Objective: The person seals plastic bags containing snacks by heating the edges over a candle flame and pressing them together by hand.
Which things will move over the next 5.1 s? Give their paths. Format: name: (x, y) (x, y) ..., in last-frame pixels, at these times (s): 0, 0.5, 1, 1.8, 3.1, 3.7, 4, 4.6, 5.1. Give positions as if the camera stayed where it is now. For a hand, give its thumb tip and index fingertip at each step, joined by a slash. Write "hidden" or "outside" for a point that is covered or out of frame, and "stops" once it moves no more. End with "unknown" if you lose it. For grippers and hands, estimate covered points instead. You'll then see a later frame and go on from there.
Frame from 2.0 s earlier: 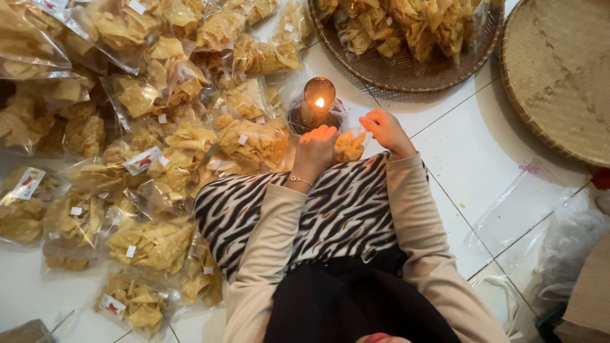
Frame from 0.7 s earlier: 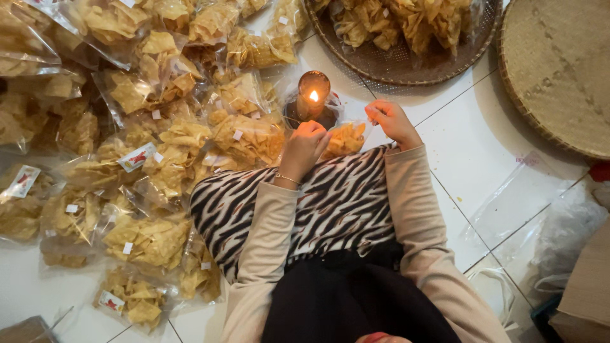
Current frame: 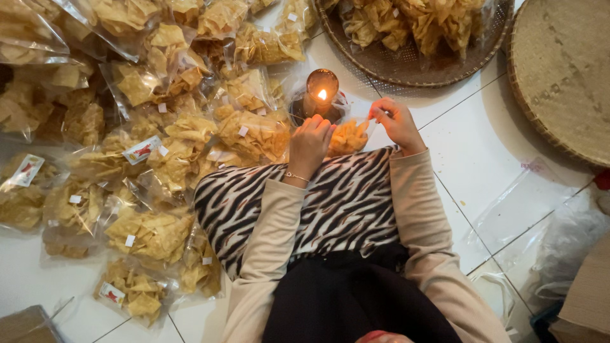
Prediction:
clear plastic bag of chips: (349, 137) (357, 139) (356, 141) (354, 137) (343, 144) (332, 145) (320, 138) (311, 130) (313, 125)
left hand: (335, 127)/(326, 131) (340, 137)/(337, 139) (338, 142)/(332, 145) (347, 140)/(341, 139) (324, 130)/(322, 135) (321, 134)/(314, 134) (308, 118)/(304, 121) (307, 113)/(301, 110) (304, 109)/(297, 108)
right hand: (373, 111)/(370, 115) (383, 104)/(380, 113) (375, 110)/(374, 119) (369, 109)/(373, 111) (353, 132)/(354, 124) (340, 133)/(341, 131) (332, 127)/(335, 125) (324, 114)/(325, 114) (327, 114)/(330, 112)

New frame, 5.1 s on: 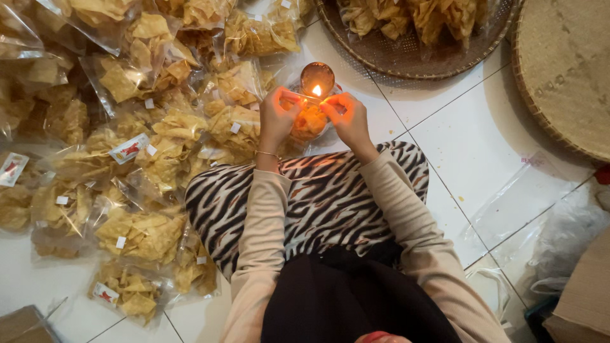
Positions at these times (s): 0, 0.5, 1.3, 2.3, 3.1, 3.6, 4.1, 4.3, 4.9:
clear plastic bag of chips: (309, 118) (313, 116) (318, 119) (325, 122) (332, 123) (335, 124) stops
left hand: (300, 102)/(293, 100) (305, 100)/(293, 97) (309, 100)/(295, 100) (313, 103)/(302, 101) (316, 104)/(306, 102) (318, 104)/(308, 104) (323, 102)/(313, 105) stops
right hand: (324, 107)/(327, 105) (325, 103)/(330, 104) (333, 106)/(336, 107) (342, 110)/(344, 110) (348, 109)/(350, 109) (351, 109)/(353, 110) (358, 110)/(360, 110) stops

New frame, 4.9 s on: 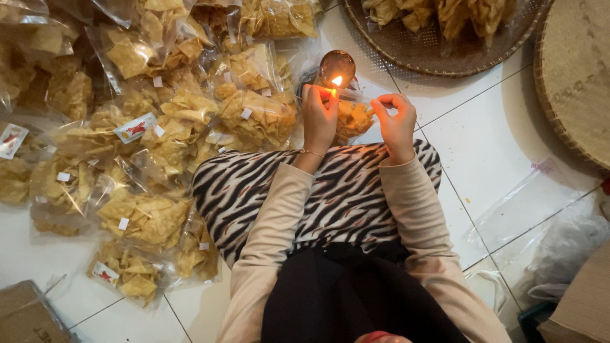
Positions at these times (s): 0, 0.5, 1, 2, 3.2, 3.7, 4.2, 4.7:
clear plastic bag of chips: (353, 118) (348, 125) (346, 125) (336, 109) (326, 108) (325, 107) stops
left hand: (336, 93)/(328, 96) (337, 99)/(330, 98) (335, 98)/(328, 98) (315, 89)/(311, 94) (308, 82)/(302, 87) (305, 83)/(299, 88) (300, 82)/(293, 88) (295, 83)/(290, 88)
right hand: (374, 103)/(378, 103) (350, 121)/(350, 92) (355, 113)/(355, 109) (350, 93)/(356, 92) (343, 95)/(346, 91) stops

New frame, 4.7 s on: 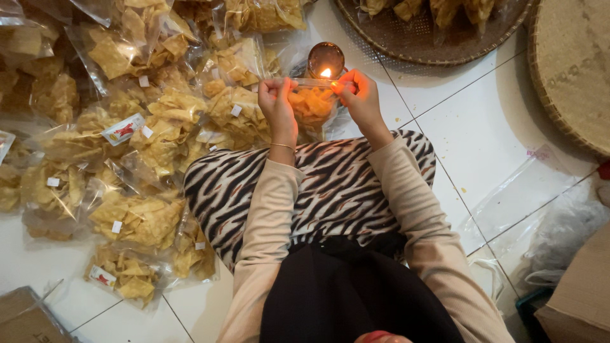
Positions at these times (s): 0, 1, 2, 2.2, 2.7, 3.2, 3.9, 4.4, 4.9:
left hand: (285, 79)/(280, 84) (277, 84)/(271, 89) (273, 83)/(269, 90) (273, 84)/(269, 90) (275, 86)/(271, 91) (282, 93)/(278, 94) (279, 96)/(277, 98) (278, 99)/(276, 100) (284, 100)/(281, 100)
right hand: (335, 85)/(340, 89) (334, 86)/(337, 87) (335, 85)/(336, 85) (336, 84)/(337, 85) (337, 84)/(341, 85) (334, 110)/(326, 94) (337, 89)/(338, 90) (333, 84)/(337, 85) (338, 79)/(342, 80)

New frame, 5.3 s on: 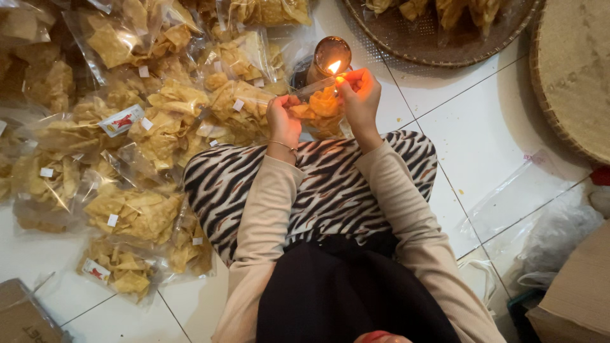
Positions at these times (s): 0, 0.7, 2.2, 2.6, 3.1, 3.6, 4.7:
clear plastic bag of chips: (321, 103) (318, 105) (319, 109) (330, 124) (332, 124) (315, 120) (138, 112)
dark brown woven tray: (441, 24) (441, 24) (441, 24) (441, 24) (441, 24) (441, 24) outside
left hand: (285, 98)/(283, 97) (283, 99)/(283, 98) (283, 98)/(283, 98) (304, 99)/(300, 100) (304, 99)/(302, 101) (287, 99)/(284, 101) (148, 128)/(133, 114)
right hand: (340, 79)/(345, 80) (336, 78)/(341, 81) (344, 88)/(345, 90) (364, 120)/(366, 113) (366, 121)/(367, 117) (385, 117)/(384, 115) (389, 67)/(401, 49)

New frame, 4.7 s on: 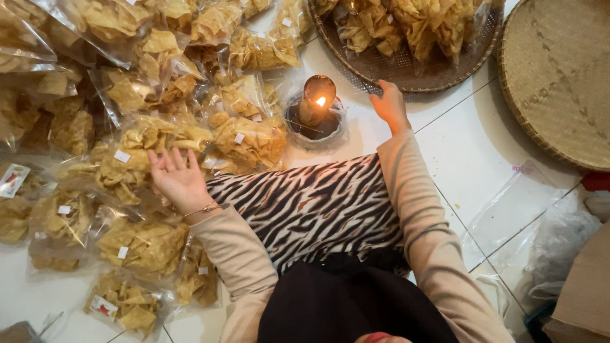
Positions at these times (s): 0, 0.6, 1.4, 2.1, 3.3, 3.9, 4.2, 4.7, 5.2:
dark brown woven tray: (406, 36) (409, 32) (400, 50) (411, 41) stops
clear plastic bag of chips: (420, 30) (420, 30) (420, 30) (423, 43) (434, 16) (409, 168) (415, 186) (380, 176) (350, 169)
left hand: (161, 161)/(148, 151) (169, 155)/(156, 142) (172, 152)/(165, 143) (178, 150)/(171, 140) (183, 143)/(177, 130) (399, 187)/(372, 143) (367, 172)/(333, 130) (350, 172)/(344, 125) (344, 166)/(333, 126)
right hand: (372, 95)/(381, 80) (385, 93)/(397, 82) (358, 103)/(357, 93) (410, 73)/(445, 57) (402, 40)/(438, 33) (355, 149)/(386, 129) (350, 165)/(375, 149) (376, 141)/(380, 126) (348, 147)/(350, 141)

